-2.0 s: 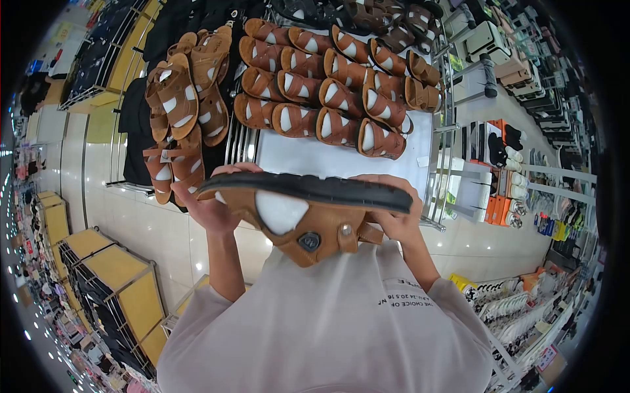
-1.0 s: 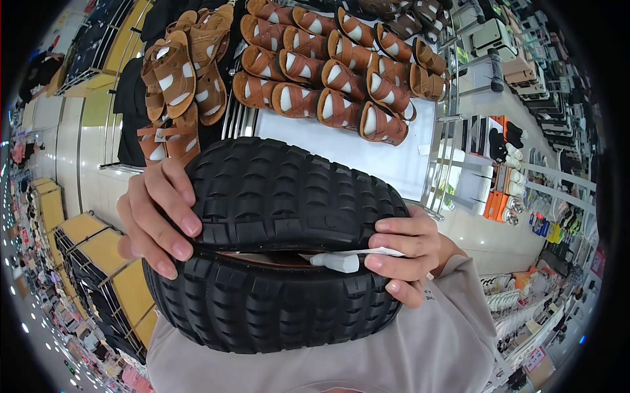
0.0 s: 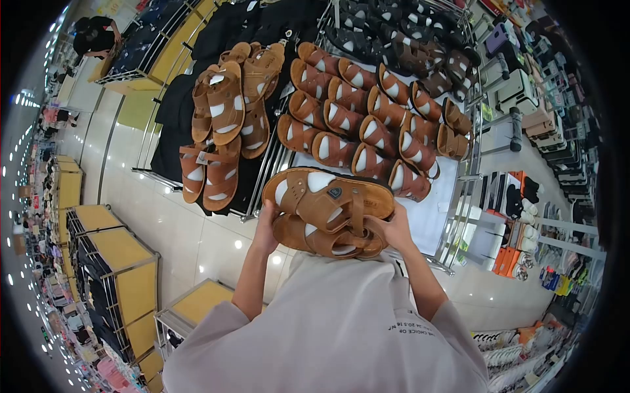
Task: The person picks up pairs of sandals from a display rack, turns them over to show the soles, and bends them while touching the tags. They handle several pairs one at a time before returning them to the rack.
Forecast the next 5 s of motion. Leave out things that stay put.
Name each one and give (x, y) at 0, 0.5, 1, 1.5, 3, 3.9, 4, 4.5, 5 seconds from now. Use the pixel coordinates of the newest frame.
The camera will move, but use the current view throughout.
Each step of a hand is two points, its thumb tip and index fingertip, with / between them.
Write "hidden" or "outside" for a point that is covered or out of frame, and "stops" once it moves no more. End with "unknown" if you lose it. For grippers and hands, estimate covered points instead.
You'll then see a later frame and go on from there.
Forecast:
tan sandal pair with emblem: (328, 212) (312, 209) (312, 195) (300, 183) (291, 181) stops
reddish-brown sandal pair: (413, 167) (413, 167) (413, 167) (413, 167) (416, 176) (425, 214) (422, 212) (416, 213) (323, 203)
left hand: (265, 199)/(286, 194) (269, 204)/(276, 200) (277, 179)/(274, 179) (265, 171)/(255, 173) (267, 218)/(250, 210) (319, 225)/(319, 217) (323, 227)/(325, 212) (311, 215)/(313, 214) (256, 213)/(259, 214)
right hand: (365, 217)/(369, 202) (358, 205)/(353, 200) (397, 238)/(399, 235) (403, 238)/(404, 241) (429, 183)/(426, 178) (432, 215)/(425, 199) (430, 215)/(423, 199) (424, 209)/(412, 194) (342, 203)/(342, 203)

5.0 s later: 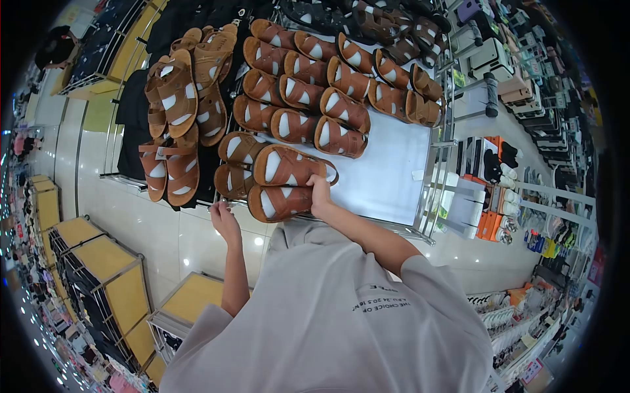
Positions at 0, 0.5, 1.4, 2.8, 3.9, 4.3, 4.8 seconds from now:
reddish-brown sandal pair: (343, 123) (343, 123) (343, 123) (382, 186) (365, 181) (326, 190) (325, 188)
left hand: (220, 202)/(224, 202) (203, 206)/(212, 202) (211, 206)/(207, 205) (205, 210)/(201, 203) (203, 202)/(201, 207) (199, 200)/(202, 206) (196, 199)/(201, 205)
right hand: (308, 181)/(309, 181) (301, 180)/(299, 179) (365, 157)/(367, 151) (438, 174)/(414, 175) (400, 159)/(379, 158) (353, 173)/(340, 176) (352, 180)/(348, 185)

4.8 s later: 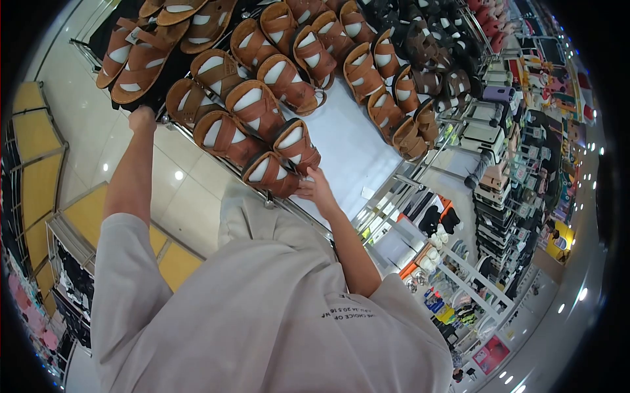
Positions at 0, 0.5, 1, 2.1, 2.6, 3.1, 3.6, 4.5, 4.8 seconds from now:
reddish-brown sandal pair: (301, 71) (301, 71) (301, 71) (314, 60) (406, 161) (427, 241) (427, 259) (332, 200) (333, 200)
right hand: (312, 166)/(303, 168) (321, 136)/(321, 145) (327, 140)/(328, 144) (328, 73)/(319, 68) (407, 174)/(401, 150) (429, 247)/(430, 232) (426, 249)/(427, 236) (331, 201)/(329, 194) (360, 171)/(362, 171)

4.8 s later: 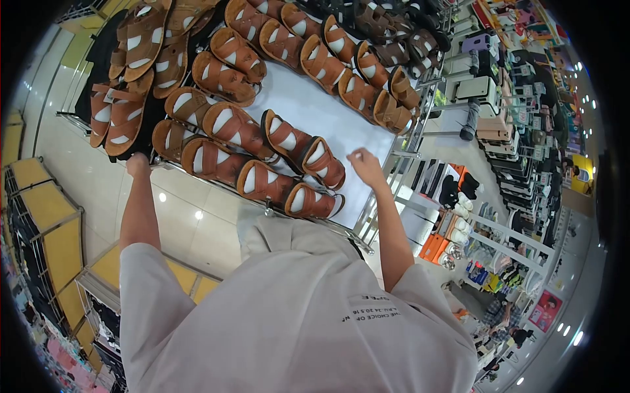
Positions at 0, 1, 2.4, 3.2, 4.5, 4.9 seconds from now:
reddish-brown sandal pair: (230, 67) (230, 67) (228, 66) (372, 113) (423, 220) (378, 207)
right hand: (347, 156)/(351, 156) (303, 140)/(297, 137) (239, 61)/(238, 66) (393, 106)/(365, 94) (436, 220)/(426, 206) (400, 203)/(385, 204)

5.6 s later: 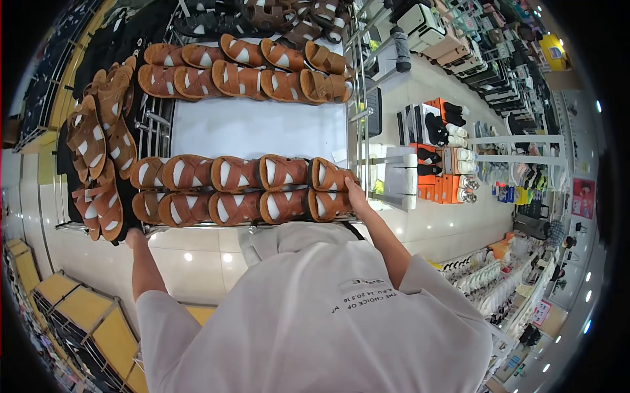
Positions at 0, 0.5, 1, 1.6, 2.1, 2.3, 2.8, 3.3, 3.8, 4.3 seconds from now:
left hand: (131, 228)/(135, 231) (131, 229)/(136, 230) (228, 273)/(235, 276) (223, 260)/(232, 264) (268, 183)/(257, 165) (267, 187)/(257, 168) (269, 189)/(253, 169) (240, 205)/(230, 191) (96, 222)/(95, 217) (76, 157)/(69, 153)
right hand: (347, 177)/(341, 181) (362, 179)/(360, 185) (340, 151)/(338, 148) (286, 164)/(288, 162) (301, 169)/(304, 155) (308, 171)/(309, 158) (304, 173)/(308, 158) (273, 156)/(275, 144) (214, 153)/(214, 142) (320, 218)/(326, 214)

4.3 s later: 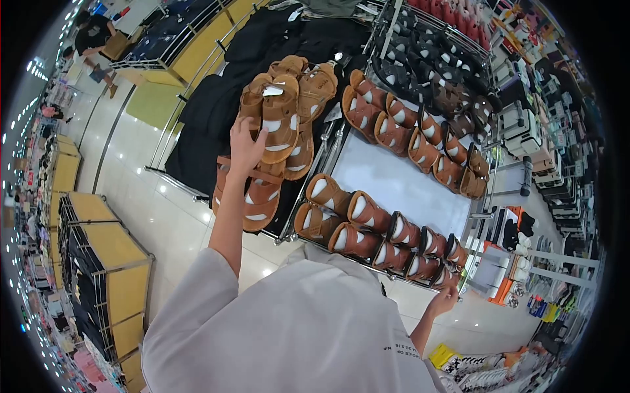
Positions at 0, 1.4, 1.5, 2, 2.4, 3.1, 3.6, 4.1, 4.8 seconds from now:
tan sandal pair: (271, 116) (361, 155) (356, 154) (343, 151) (359, 155) (353, 154) stops
reddish-brown cross-strap sandal pair: (250, 195) (250, 195) (250, 195) (250, 195) (250, 195) (250, 195) (249, 184) (252, 190) (341, 245)
left hand: (265, 130)/(252, 119) (358, 174)/(364, 171) (356, 174)/(362, 171) (357, 176)/(361, 171) (373, 191)/(376, 182) (229, 205)/(213, 204) (223, 209)/(224, 214) (211, 201)/(213, 193) (272, 217)/(289, 208)
right hand: (450, 287)/(452, 284) (439, 289)/(440, 280) (442, 289)/(442, 279) (439, 289)/(439, 281) (439, 288)/(437, 279) (440, 281)/(438, 278) (440, 281)/(438, 278) (483, 296)/(485, 299) (391, 251)/(405, 222)

